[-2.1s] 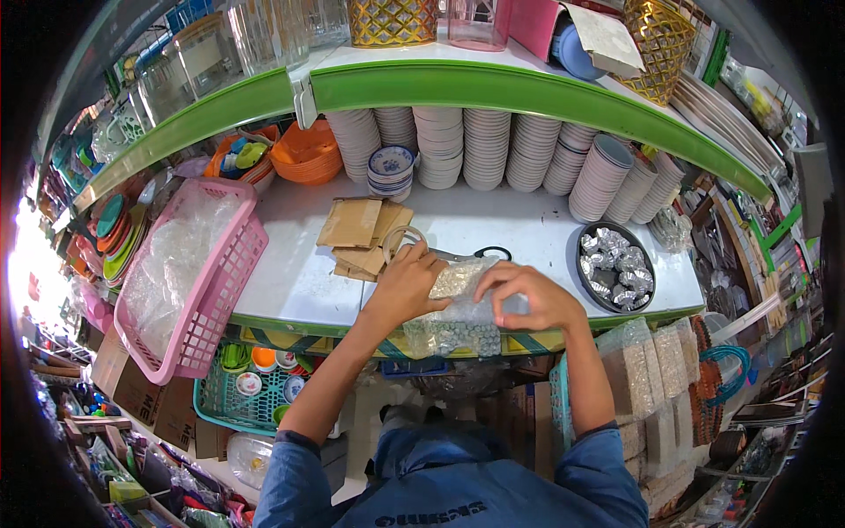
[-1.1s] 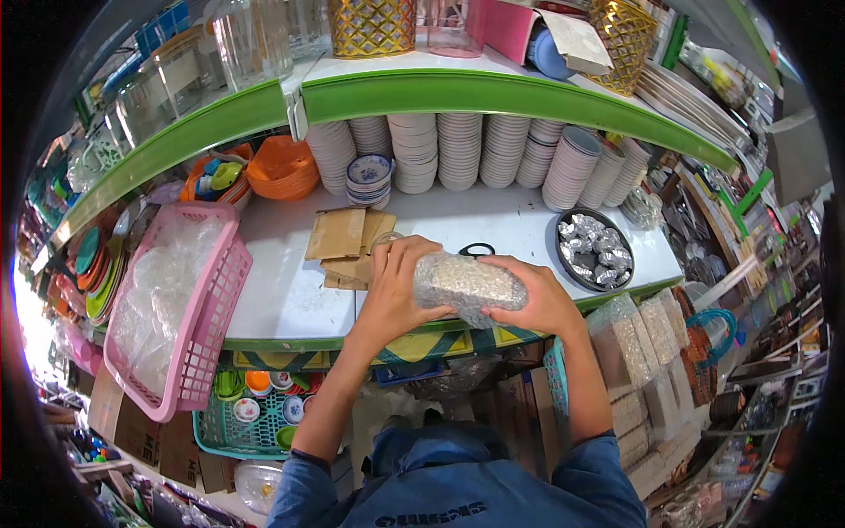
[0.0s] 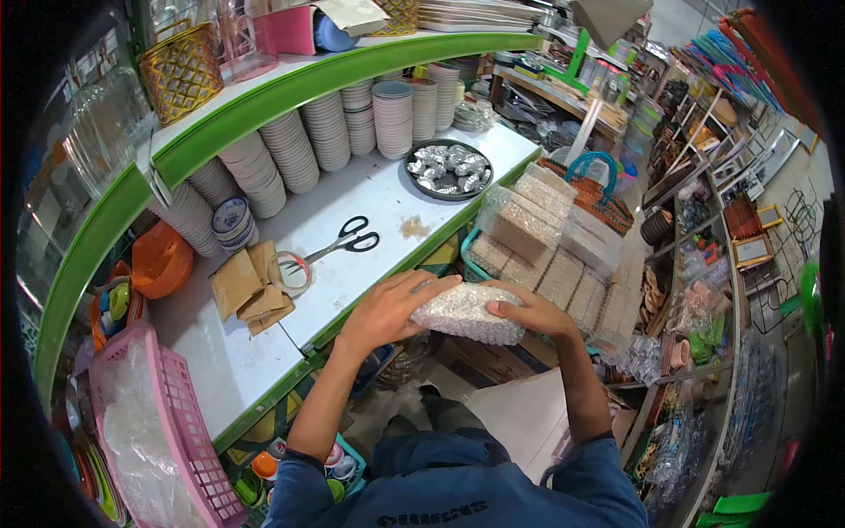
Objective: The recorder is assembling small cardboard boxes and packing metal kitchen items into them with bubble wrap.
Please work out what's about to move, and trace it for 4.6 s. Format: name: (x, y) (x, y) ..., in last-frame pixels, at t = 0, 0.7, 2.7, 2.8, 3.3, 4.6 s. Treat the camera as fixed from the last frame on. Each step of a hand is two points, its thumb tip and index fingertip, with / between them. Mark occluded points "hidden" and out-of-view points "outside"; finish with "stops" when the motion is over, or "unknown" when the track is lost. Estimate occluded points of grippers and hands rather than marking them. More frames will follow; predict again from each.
bubble-wrapped package: (467, 313) (534, 305) (581, 265) (582, 265) (585, 263) (587, 258)
left hand: (428, 324)/(457, 278) (509, 318)/(525, 280) (567, 266)/(574, 250) (571, 261)/(576, 247) (572, 256)/(573, 250) (257, 355)/(253, 350)
right hand: (486, 309)/(472, 291) (544, 335)/(545, 288) (589, 275)/(593, 267) (591, 270)/(595, 265) (595, 267)/(599, 263) (297, 343)/(280, 331)

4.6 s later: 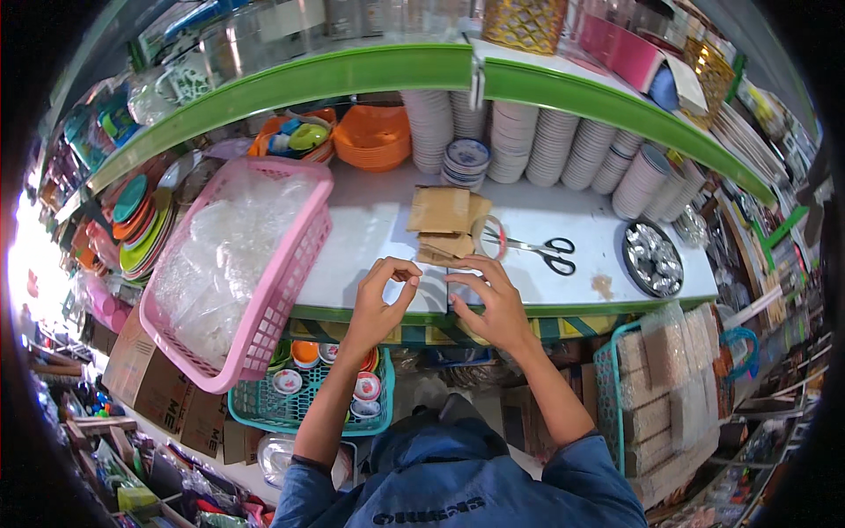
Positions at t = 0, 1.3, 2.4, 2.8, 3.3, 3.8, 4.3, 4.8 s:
small brown cardboard box: (440, 210) (412, 229) (459, 303) (481, 314) (508, 293) (540, 268) (552, 266) (542, 267)
left hand: (415, 279)/(415, 272) (390, 246)/(385, 243) (465, 328)/(425, 301) (483, 341)/(445, 297) (508, 311)/(480, 269) (508, 260)/(512, 237) (529, 264)/(532, 241) (518, 261)/(520, 241)
right hand: (457, 298)/(453, 278) (436, 288)/(435, 257) (469, 311)/(485, 258) (483, 333)/(514, 276) (514, 301)/(540, 260) (544, 291)/(565, 242) (588, 278)/(571, 237) (564, 283)/(554, 238)

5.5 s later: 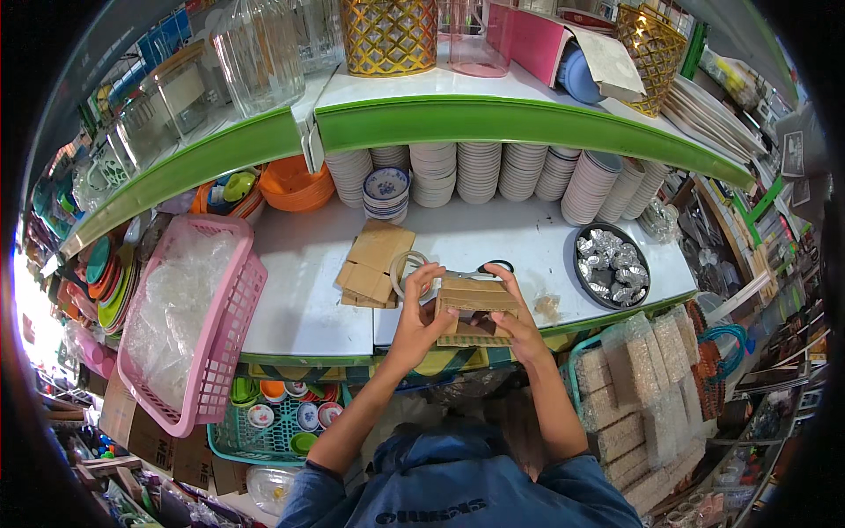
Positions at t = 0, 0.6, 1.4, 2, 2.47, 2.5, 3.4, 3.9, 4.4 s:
small brown cardboard box: (474, 309) (474, 316) (465, 299) (468, 295) (473, 279) stops
black-handled scissors: (490, 268) (490, 268) (490, 268) (495, 270) (502, 271) (502, 271) (511, 282) stops
clear tape roll: (408, 271) (408, 271) (408, 271) (408, 271) (408, 271) (408, 271) (413, 277) (401, 319) (405, 333)
left hand: (452, 308)/(444, 271) (450, 337)/(454, 294) (435, 319)/(459, 283) (434, 312)/(462, 280) (439, 298)/(468, 263) (440, 299)/(467, 263) (393, 311)/(399, 286) (413, 324)/(394, 292) (406, 337)/(408, 313)
right hand: (491, 314)/(485, 267) (489, 333)/(488, 276) (502, 307)/(492, 271) (505, 289)/(506, 269) (511, 295)/(517, 279) (511, 296)/(517, 279) (404, 314)/(407, 296) (417, 338)/(413, 335) (408, 356)/(426, 364)

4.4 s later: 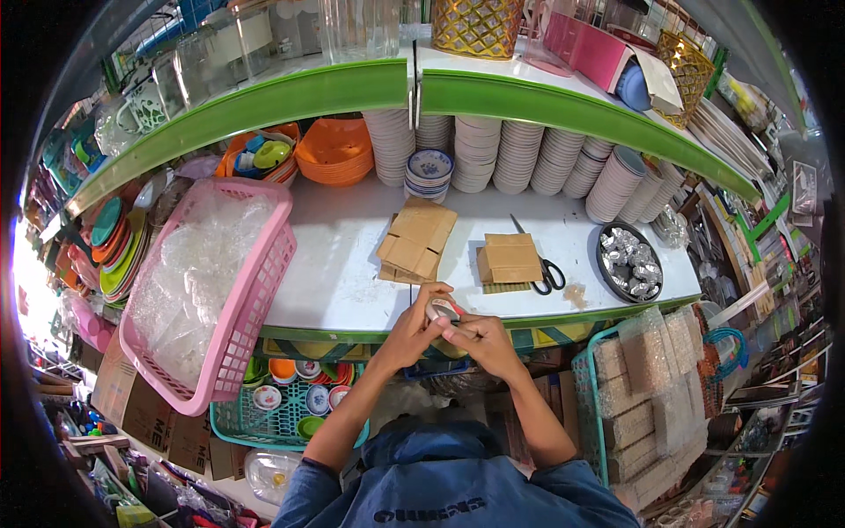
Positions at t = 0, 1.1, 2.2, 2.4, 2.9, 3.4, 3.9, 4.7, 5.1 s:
clear tape roll: (442, 310) (437, 311) (430, 304) stops
left hand: (447, 313)/(446, 291) (435, 298)/(438, 296) (427, 295)/(436, 282) (422, 295)/(429, 280) (418, 293)/(430, 284) (416, 290)/(427, 283) (422, 292)/(434, 289) (436, 311)/(434, 294) (419, 297)/(432, 289)
right hand: (445, 333)/(460, 343) (455, 325)/(452, 338) (446, 323)/(445, 335) (437, 325)/(438, 339) (437, 333)/(439, 343) (438, 334)/(436, 342) (441, 334)/(444, 346) (444, 329)/(448, 344) (441, 329)/(437, 337)

